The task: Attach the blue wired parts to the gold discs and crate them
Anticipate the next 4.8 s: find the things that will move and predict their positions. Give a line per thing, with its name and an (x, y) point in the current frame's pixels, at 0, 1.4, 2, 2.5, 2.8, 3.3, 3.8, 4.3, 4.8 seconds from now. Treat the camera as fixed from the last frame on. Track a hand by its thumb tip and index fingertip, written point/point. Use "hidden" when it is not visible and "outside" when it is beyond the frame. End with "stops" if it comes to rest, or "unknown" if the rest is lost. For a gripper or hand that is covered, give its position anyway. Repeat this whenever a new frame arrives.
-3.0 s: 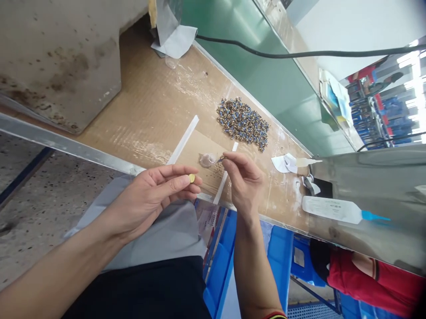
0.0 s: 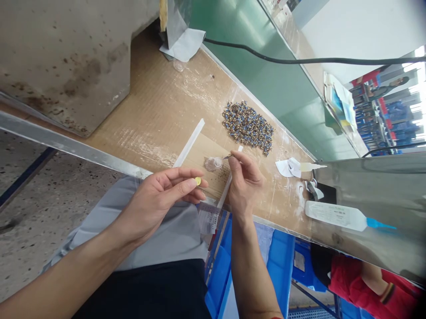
small gold disc: (198, 181) (214, 193) (216, 195) (216, 196) (216, 196) (217, 193) (221, 196) (219, 198) (215, 197)
blue wired part: (228, 157) (223, 194) (224, 194) (222, 196) (222, 195) (222, 197) (224, 200) (219, 204) (216, 204)
left hand: (203, 179)/(204, 176) (218, 189)/(217, 189) (222, 190)/(219, 193) (223, 193)/(218, 195) (221, 191)/(217, 195) (225, 197)/(221, 192) (231, 203)/(227, 194) (219, 201)/(227, 198) (217, 198)/(217, 197)
right hand: (232, 159)/(230, 154) (227, 194)/(226, 190) (228, 193)/(227, 191) (225, 194)/(227, 192) (225, 194)/(228, 192) (230, 197)/(230, 194) (232, 203)/(233, 204) (226, 208)/(228, 208) (223, 196)/(219, 194)

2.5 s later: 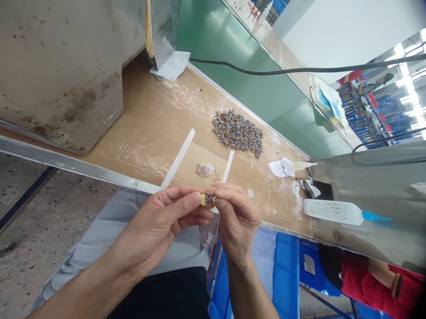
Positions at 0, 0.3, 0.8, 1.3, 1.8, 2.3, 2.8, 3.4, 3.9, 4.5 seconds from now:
small gold disc: (204, 199) (204, 200) (206, 197) (208, 200) (208, 202) (205, 201) (206, 202) (206, 204) (217, 211) (225, 206)
blue wired part: (210, 199) (210, 199) (210, 200) (212, 203) (209, 207) (207, 208) (205, 210) (206, 210) (219, 216) (224, 202)
left hand: (208, 196)/(207, 198) (208, 194)/(206, 199) (212, 200)/(210, 196) (218, 205)/(215, 197) (208, 205)/(216, 201) (207, 202)/(207, 201) (207, 203)/(206, 201) (213, 205)/(205, 205) (216, 216)/(209, 205) (234, 214)/(218, 205)
right hand: (214, 198)/(214, 195) (214, 198)/(214, 195) (219, 200)/(215, 197) (221, 206)/(218, 206) (217, 211)/(214, 209) (213, 200)/(209, 198) (209, 204)/(207, 207) (205, 207)/(205, 208) (225, 213)/(219, 213) (231, 208)/(226, 212)

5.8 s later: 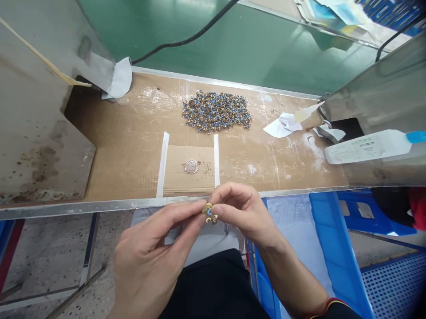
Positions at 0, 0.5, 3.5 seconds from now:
left hand: (203, 213)/(205, 204) (207, 213)/(201, 212) unknown
right hand: (207, 215)/(212, 208) (208, 214)/(212, 210) (290, 185)/(292, 186)

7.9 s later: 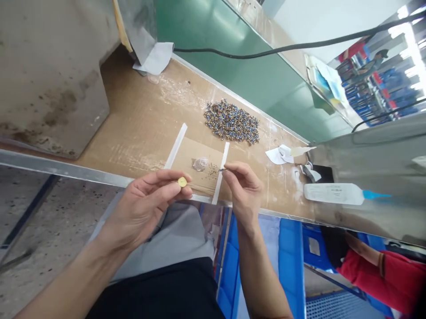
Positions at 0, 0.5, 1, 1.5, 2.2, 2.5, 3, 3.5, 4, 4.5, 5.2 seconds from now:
small gold disc: (182, 182) (178, 179) (178, 180) (178, 179) (178, 180) (179, 180) (179, 180) (180, 181) (191, 190) (192, 192) (192, 194)
blue wired part: (222, 169) (209, 161) (205, 162) (205, 161) (210, 160) (217, 162) (214, 163) (219, 164) (201, 190) (199, 191) (199, 193)
left hand: (185, 184)/(184, 177) (180, 179)/(179, 175) (180, 179)/(180, 175) (181, 179)/(180, 175) (181, 178)/(181, 176) (180, 179)/(181, 175) (181, 179)/(180, 176) (182, 180)/(182, 176) (192, 192)/(193, 184) stops
right hand: (225, 171)/(226, 169) (215, 162)/(212, 159) (213, 162)/(205, 161) (213, 161)/(205, 160) (218, 160)/(213, 158) (222, 164)/(219, 161) (219, 165)/(217, 163) (224, 166)/(224, 163) (209, 190)/(207, 187) (207, 190)/(203, 187) (208, 192)/(201, 190)

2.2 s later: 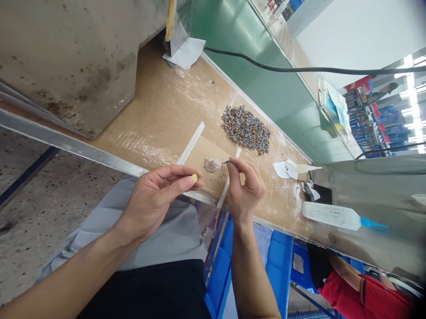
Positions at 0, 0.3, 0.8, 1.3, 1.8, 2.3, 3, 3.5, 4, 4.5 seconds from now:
small gold disc: (194, 177) (195, 178) (195, 178) (196, 179) (210, 190) (211, 193) (212, 195) (213, 196) (215, 194) (222, 195)
blue wired part: (226, 162) (231, 165) (227, 166) (232, 167) (221, 192) (218, 193) (219, 195) (219, 196) (223, 198) (223, 200)
left hand: (199, 177)/(196, 173) (198, 177)/(196, 173) (198, 177)/(195, 173) (200, 179)/(197, 174) (211, 192)/(211, 184) (213, 192)/(211, 184) (217, 195)/(214, 188) (219, 196)/(215, 190) (219, 195)/(212, 188) (228, 200)/(222, 192)
right hand: (233, 164)/(229, 160) (236, 168)/(233, 165) (232, 169)/(230, 167) (237, 171)/(237, 168) (226, 193)/(229, 190) (224, 193)/(225, 190) (226, 195)/(225, 192) (227, 197)/(227, 194) (233, 200)/(232, 197) (225, 207)/(233, 206)

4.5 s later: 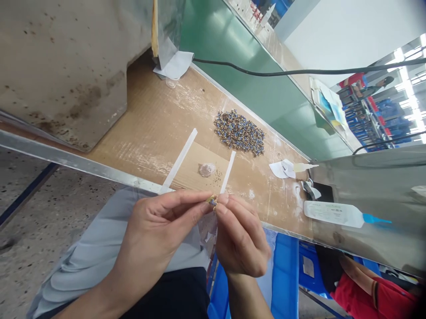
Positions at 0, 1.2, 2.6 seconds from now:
left hand: (217, 204)/(213, 197) (201, 198)/(206, 188) (214, 203)/(212, 194)
right hand: (218, 211)/(221, 210) (221, 206)/(221, 194) (213, 207)/(212, 207)

